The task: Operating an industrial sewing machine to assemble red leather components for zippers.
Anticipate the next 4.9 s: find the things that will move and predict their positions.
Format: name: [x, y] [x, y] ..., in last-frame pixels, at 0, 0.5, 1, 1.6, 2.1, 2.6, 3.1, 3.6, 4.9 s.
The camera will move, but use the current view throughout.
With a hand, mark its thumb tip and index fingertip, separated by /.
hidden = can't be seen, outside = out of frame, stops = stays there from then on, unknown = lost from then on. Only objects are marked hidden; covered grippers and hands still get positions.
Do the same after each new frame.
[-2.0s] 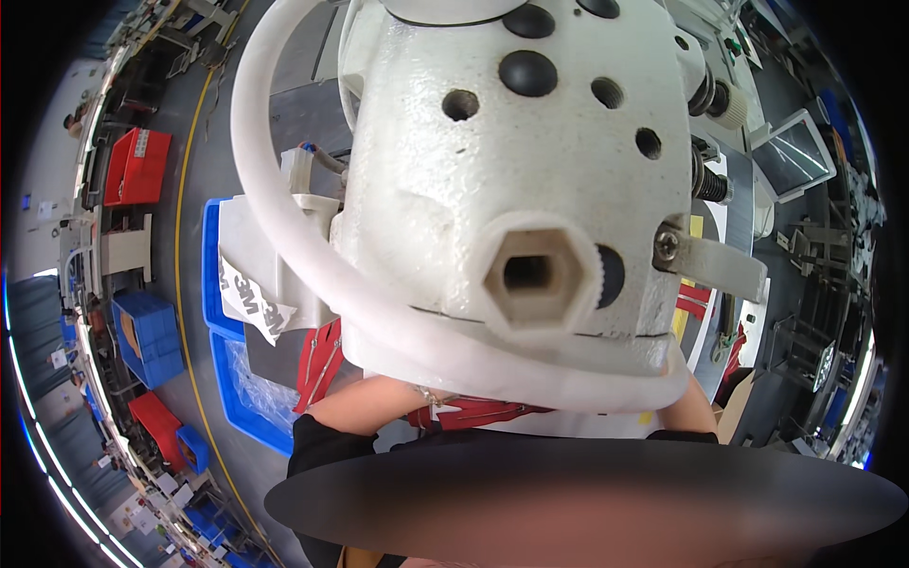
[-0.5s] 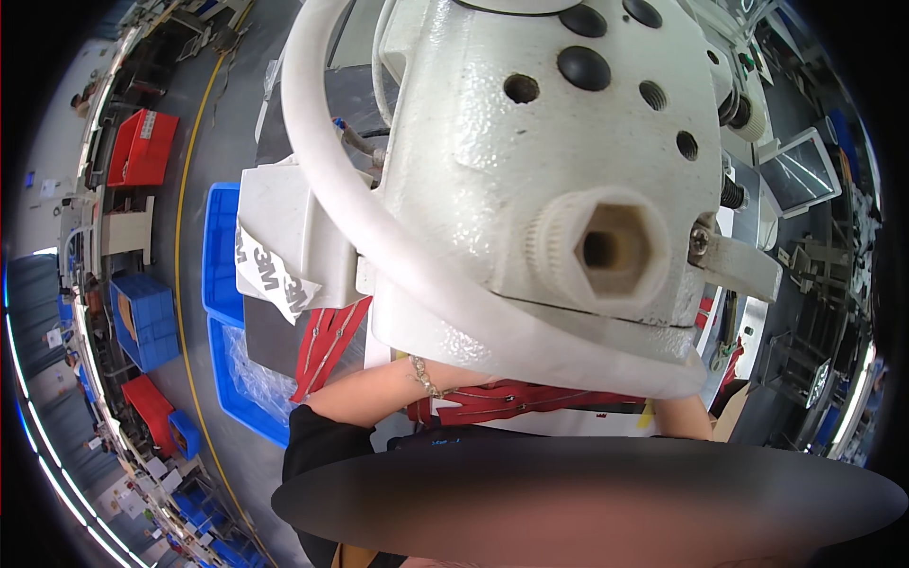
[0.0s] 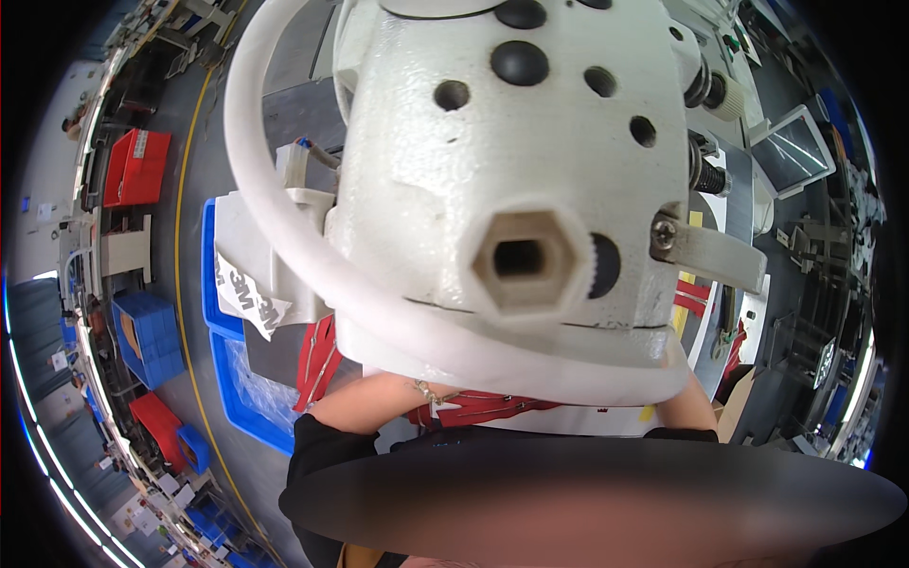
red zipper with leather end tab: [689, 297] [694, 298] [687, 295] [666, 288] [668, 293] [670, 298] [652, 291] [635, 285] [630, 283]
left hand: [530, 367]/[533, 318] [522, 368]/[529, 312] [518, 370]/[528, 314] [537, 365]/[532, 312] [510, 321]/[509, 301] [490, 292]/[499, 274] [486, 295]/[489, 286] [488, 287]/[501, 265] [483, 285]/[501, 269]
right hand: [587, 296]/[566, 274] [577, 302]/[562, 274] [578, 300]/[562, 274] [562, 303]/[550, 279] [545, 301]/[547, 282] stops

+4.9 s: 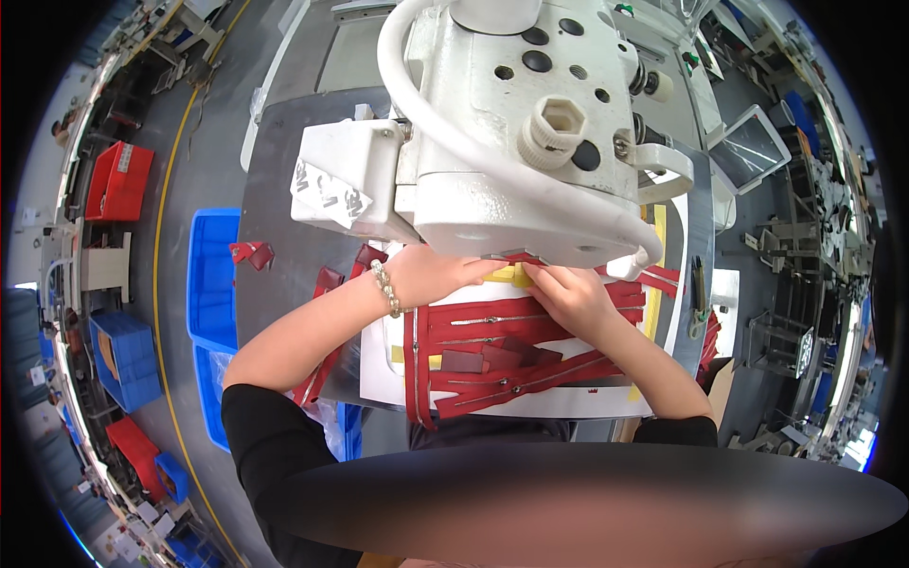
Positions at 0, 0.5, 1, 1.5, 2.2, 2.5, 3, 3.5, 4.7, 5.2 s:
left hand: [474, 282]/[490, 267] [480, 279]/[505, 258] [478, 284]/[497, 258] [480, 282]/[497, 256] [479, 276]/[488, 242] [478, 276]/[487, 240] [482, 271]/[492, 245] [487, 263]/[496, 236] [478, 282]/[494, 257] [481, 283]/[494, 258]
right hand: [535, 290]/[530, 270] [528, 284]/[523, 265] [520, 279]/[516, 253] [519, 280]/[516, 250] [518, 277]/[514, 248] [517, 278]/[515, 246] [518, 278]/[516, 248] [518, 274]/[516, 246] [519, 280]/[518, 255] [515, 284]/[515, 254]

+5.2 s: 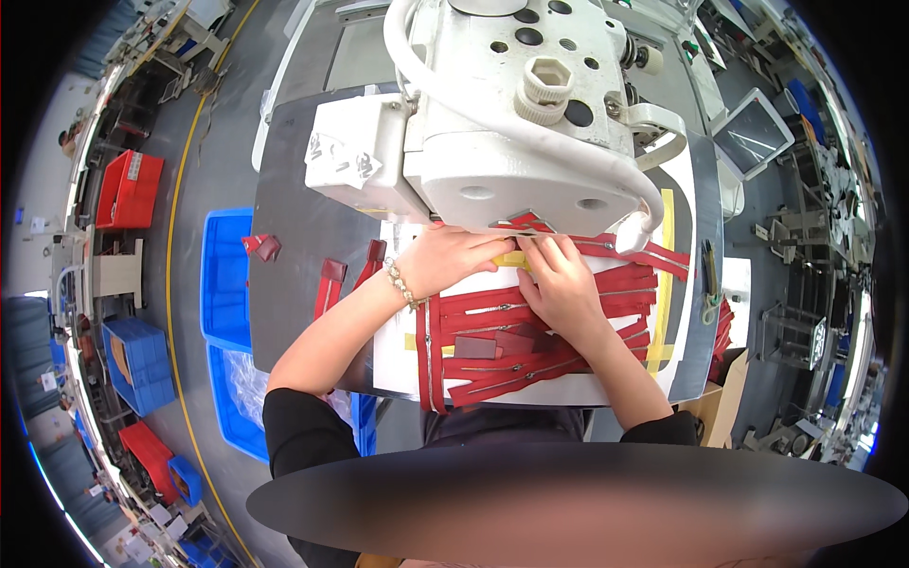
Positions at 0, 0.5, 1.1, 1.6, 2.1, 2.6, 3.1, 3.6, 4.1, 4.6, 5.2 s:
red zipper with leather end tab: [605, 246] [605, 245] [606, 245] [602, 243] [604, 244] [600, 243] [598, 241] [598, 241] [600, 236] [613, 226] [617, 224]
left hand: [492, 271]/[504, 246] [494, 272]/[505, 245] [496, 269]/[509, 242] [493, 265]/[494, 232] [491, 262]/[503, 231] [489, 263]/[501, 234] [488, 261]/[499, 236] [488, 259]/[501, 232] [481, 253]/[494, 225] [480, 241]/[471, 219] [483, 241]/[477, 215]

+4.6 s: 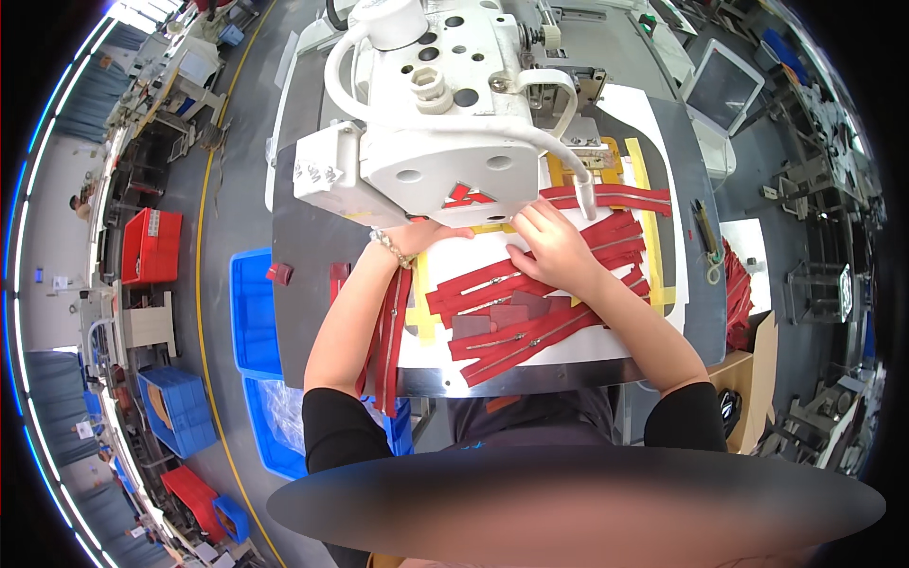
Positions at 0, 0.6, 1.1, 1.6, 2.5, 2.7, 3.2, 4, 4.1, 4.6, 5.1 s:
red zipper with leather end tab: [589, 196] [593, 193] [581, 213] [582, 214] [586, 213] [585, 217] [579, 216] [610, 233] [608, 230] [530, 282] [431, 347]
left hand: [473, 236]/[465, 219] [475, 234]/[467, 213] [480, 256]/[458, 210] [486, 255]/[463, 215] [483, 257]/[467, 223] [485, 256]/[467, 226] [483, 254]/[467, 223] [489, 254]/[495, 236] [487, 255]/[499, 233] [470, 252]/[495, 222] [440, 230]/[454, 254]
right hand: [515, 249]/[512, 221] [515, 243]/[514, 218] [522, 257]/[516, 237] [525, 249]/[520, 230] [532, 216]/[544, 194] [528, 223]/[541, 209] [523, 207]/[530, 207] [555, 245]/[567, 244] [559, 239]/[566, 238] [510, 299]/[494, 282] [462, 421]/[403, 355]

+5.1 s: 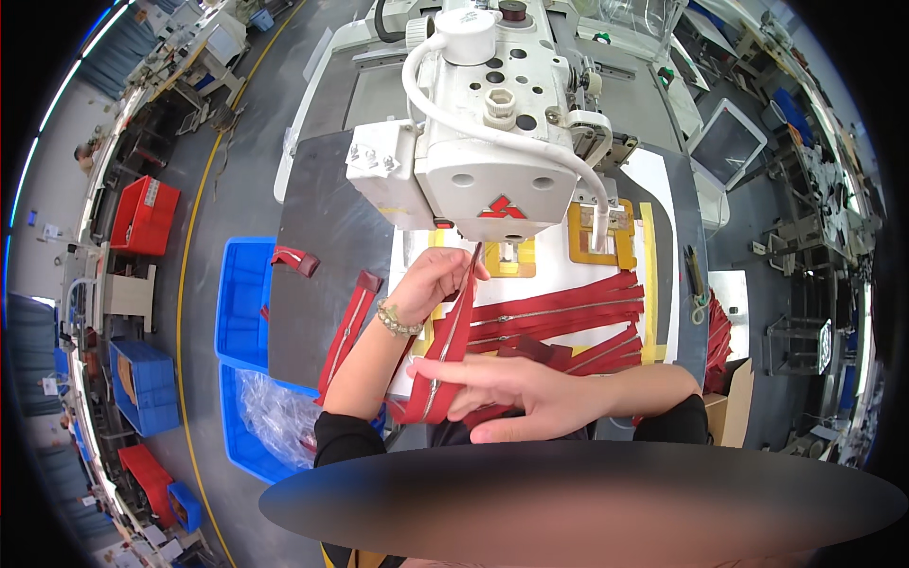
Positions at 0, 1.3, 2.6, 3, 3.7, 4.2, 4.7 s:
red zipper with leather end tab: [442, 362] [480, 340] [485, 337] [481, 341] [406, 327] [404, 331] [403, 336]
bunch of red zippers: [561, 329] [561, 329] [561, 329] [561, 329] [561, 329] [561, 329] [539, 345]
left hand: [459, 251]/[469, 276] [496, 297]/[503, 269] [491, 301]/[505, 260] [484, 315]/[505, 258] [414, 269]/[417, 237] [424, 273]/[425, 245] [462, 278]/[463, 267]
right hand: [471, 435]/[420, 366] [510, 280]/[517, 291] [515, 275]/[521, 292] [509, 281]/[513, 296] [505, 289]/[505, 295] [511, 285]/[512, 288] [531, 402]/[502, 382]

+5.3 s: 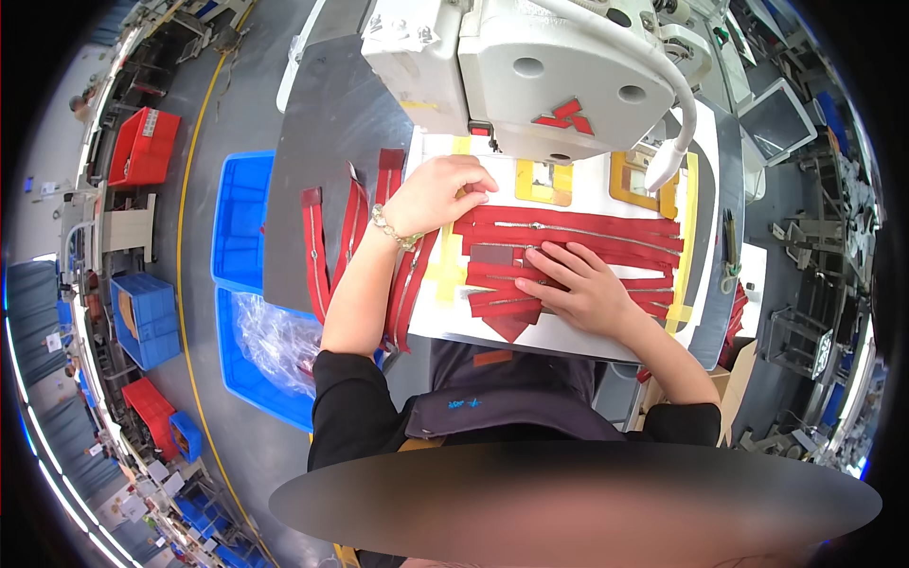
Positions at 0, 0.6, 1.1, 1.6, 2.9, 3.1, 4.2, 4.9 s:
small dark red leather tab: [508, 328] [496, 321] [514, 322] [513, 333] [550, 222] [548, 230] [538, 226] [538, 228]
left hand: [485, 197]/[487, 187] [490, 195]/[492, 188] [489, 331]/[498, 327] [502, 341]/[512, 318] [542, 232]/[533, 230] [539, 236]/[531, 232] [532, 222]/[523, 226] [531, 227]/[521, 229]
right hand: [547, 300]/[523, 283] [512, 350]/[505, 321] [523, 353]/[515, 335] [527, 352]/[520, 335] [553, 227]/[558, 230] [549, 235]/[555, 238] stops

